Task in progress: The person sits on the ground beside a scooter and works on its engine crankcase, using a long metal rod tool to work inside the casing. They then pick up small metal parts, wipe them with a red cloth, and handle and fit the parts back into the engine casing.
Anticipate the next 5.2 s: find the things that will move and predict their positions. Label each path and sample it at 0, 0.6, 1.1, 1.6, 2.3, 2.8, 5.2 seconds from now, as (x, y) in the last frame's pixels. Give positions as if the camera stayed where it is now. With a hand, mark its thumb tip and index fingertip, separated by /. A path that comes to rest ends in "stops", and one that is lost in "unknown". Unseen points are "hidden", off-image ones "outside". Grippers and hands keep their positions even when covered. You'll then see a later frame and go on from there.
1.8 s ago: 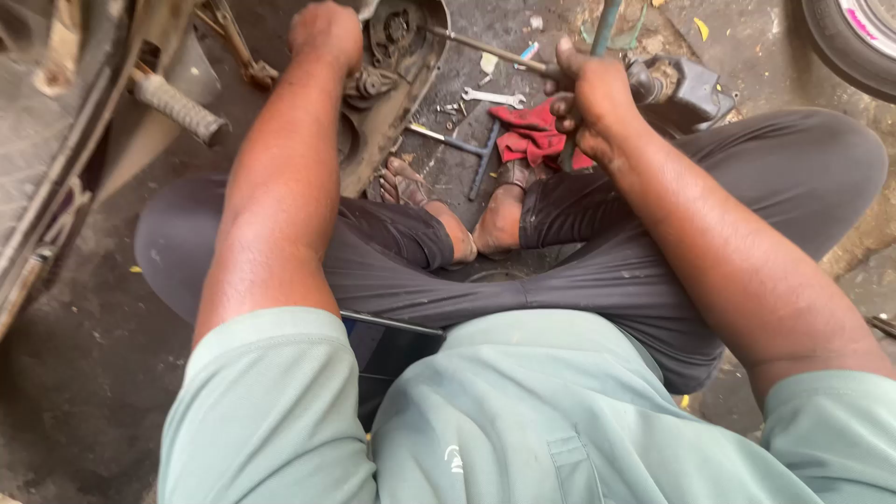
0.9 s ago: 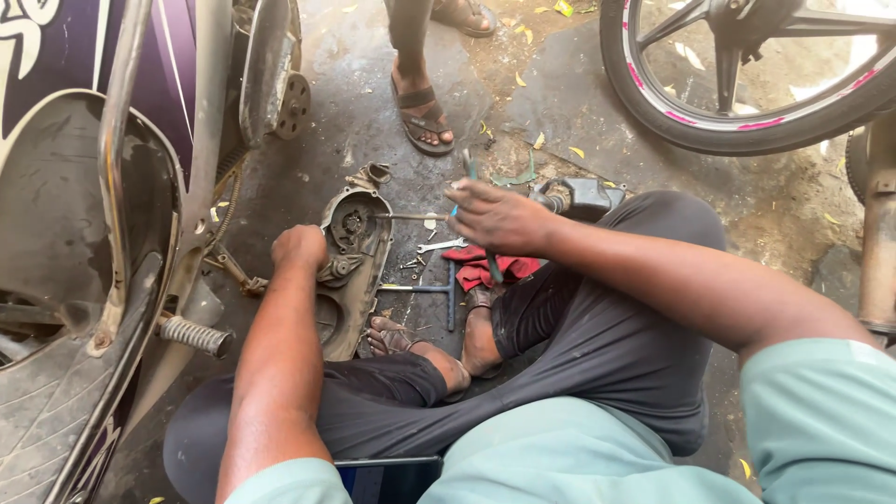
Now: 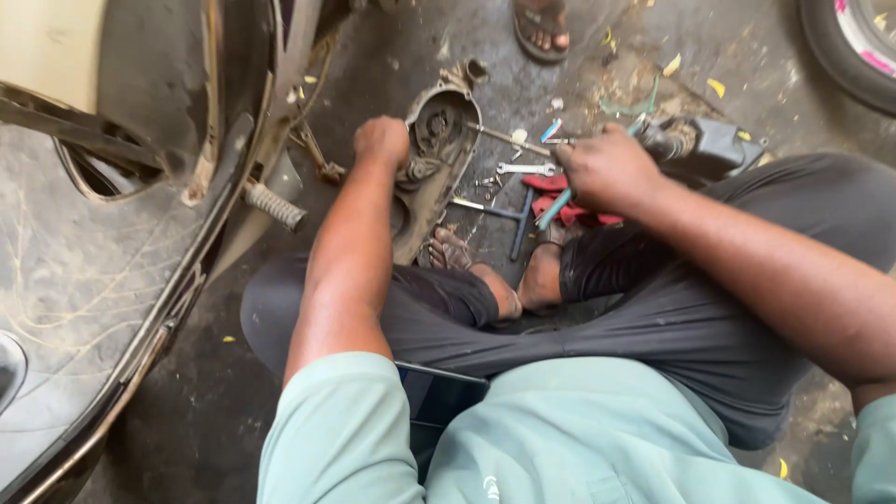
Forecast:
T-handle socket wrench with teal grip: (543, 151) (545, 152) (551, 155) (558, 157) (546, 178) (545, 178) (530, 171)
right hand: (555, 193)/(573, 166) (566, 185)/(580, 170) (577, 199)/(580, 166) (582, 186)/(579, 170) (550, 211)/(577, 193) (552, 206)/(574, 192) (548, 192)/(546, 182)

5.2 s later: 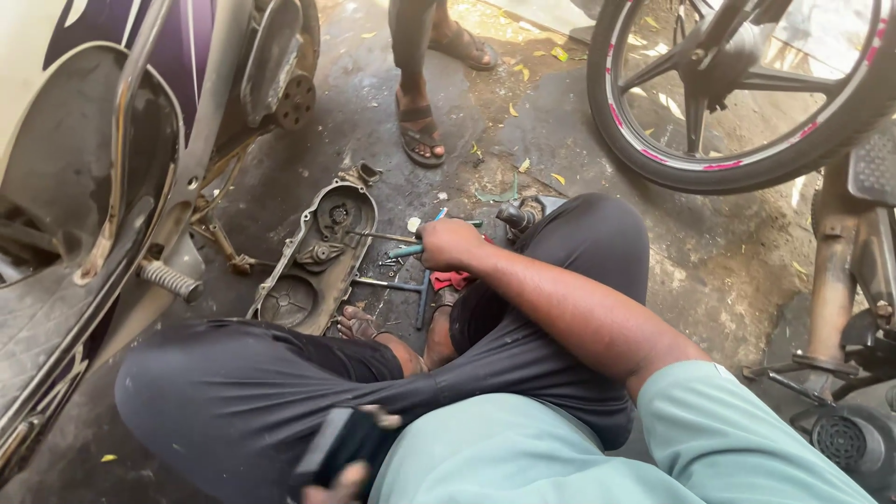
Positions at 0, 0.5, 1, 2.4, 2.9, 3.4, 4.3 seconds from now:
T-handle socket wrench with teal grip: (412, 241) (405, 232) (403, 230) (399, 233) (404, 237) (396, 240) (394, 213)
right hand: (428, 256)/(427, 249) (424, 246)/(423, 241) (420, 240)/(425, 233) (410, 245)/(406, 242) (418, 246)/(418, 245) (417, 254)/(416, 249) (411, 222)/(423, 210)

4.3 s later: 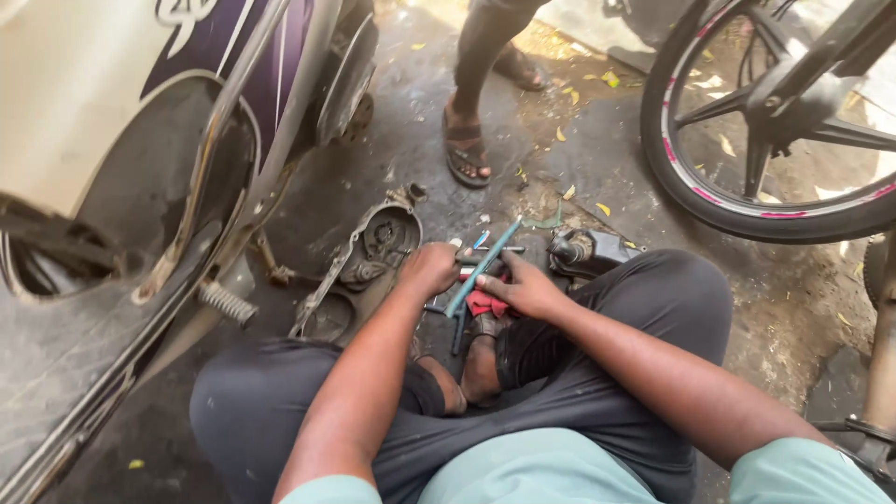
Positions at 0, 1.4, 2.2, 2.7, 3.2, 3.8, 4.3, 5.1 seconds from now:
left hand: (457, 263)/(453, 259) (462, 260)/(464, 262) (471, 264)/(465, 265) (462, 269)/(464, 262) (484, 265)/(465, 266) (489, 269)/(477, 276) (476, 265)/(478, 264) (483, 269)/(477, 261)
right hand: (483, 280)/(490, 263) (523, 309)/(534, 297) (525, 285)/(524, 260) (525, 322)/(508, 307) (525, 293)/(514, 260) (498, 307)/(495, 268) (497, 293)/(504, 280) (495, 291)/(495, 274)

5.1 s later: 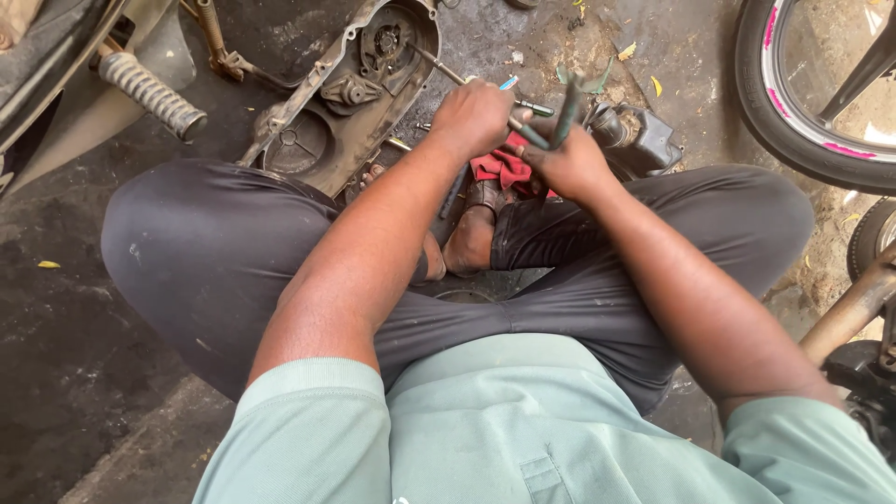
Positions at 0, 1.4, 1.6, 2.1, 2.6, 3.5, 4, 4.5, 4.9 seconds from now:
T-handle socket wrench with teal grip: (497, 109) (501, 111) (495, 98) (483, 102) (489, 103) (496, 95) (493, 83) (487, 87) (475, 91)
left hand: (507, 119)/(500, 107) (519, 112)/(492, 115) (509, 77)/(480, 89) (503, 92)/(474, 94) (501, 108)/(478, 102) (520, 83)/(498, 81) (513, 76)/(502, 82) (497, 76)/(491, 81) (472, 84)/(471, 84)
right hand: (522, 152)/(525, 129) (451, 190)/(437, 159) (482, 217)/(479, 184) (529, 183)/(517, 171) (549, 151)/(541, 120) (554, 181)/(536, 171) (558, 154)/(554, 99) (527, 120)/(528, 106) (508, 119)/(505, 104)

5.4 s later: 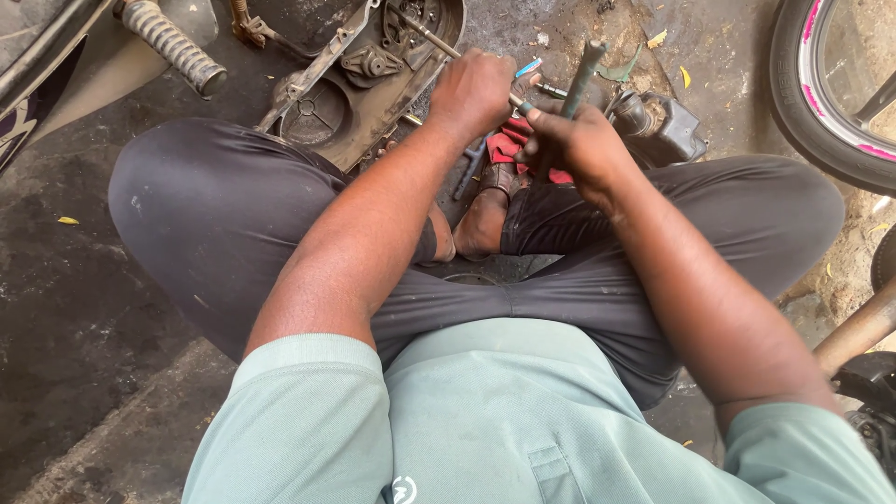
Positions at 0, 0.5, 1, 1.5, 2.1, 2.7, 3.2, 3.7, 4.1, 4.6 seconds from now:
T-handle socket wrench with teal grip: (504, 92) (492, 91) (513, 82) (508, 70) (510, 72) (513, 73) (503, 67) (510, 77) (507, 75) (515, 70)
left hand: (497, 86)/(497, 83) (514, 70)/(494, 80) (531, 51)/(503, 66) (536, 36)/(506, 52) (530, 38)/(500, 60) (531, 43)/(506, 55) (536, 34)/(501, 65) (523, 59)/(517, 70) (535, 80)/(525, 74) (538, 73)/(529, 75)
right hand: (531, 118)/(529, 117) (536, 136)/(524, 102) (563, 124)/(569, 76) (545, 179)/(537, 159) (560, 169)/(541, 134) (595, 142)/(575, 129) (594, 150)/(579, 138) (618, 125)/(605, 77) (546, 135)/(554, 104) (547, 116)/(553, 99)

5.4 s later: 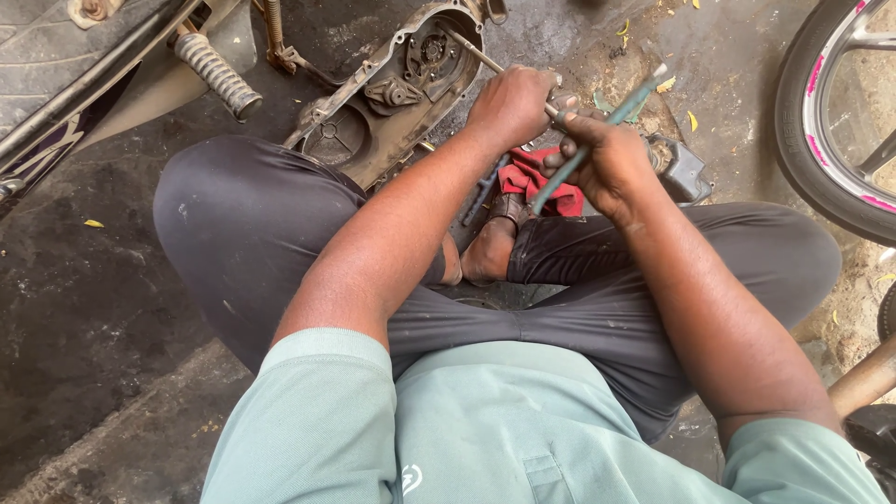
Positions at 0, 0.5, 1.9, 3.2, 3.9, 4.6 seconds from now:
T-handle socket wrench with teal grip: (539, 101) (532, 103) (531, 95) (529, 94) (526, 86) (524, 84)
left hand: (563, 103)/(546, 96) (552, 86)/(534, 96) (568, 91)/(539, 90) (563, 88)/(533, 95) (562, 83)/(544, 87) (570, 88)/(538, 87)
right hand: (572, 114)/(560, 116) (564, 110)/(546, 121) (603, 171)/(577, 148) (602, 177)/(578, 175) (600, 143)/(593, 86) (600, 110)/(618, 124)

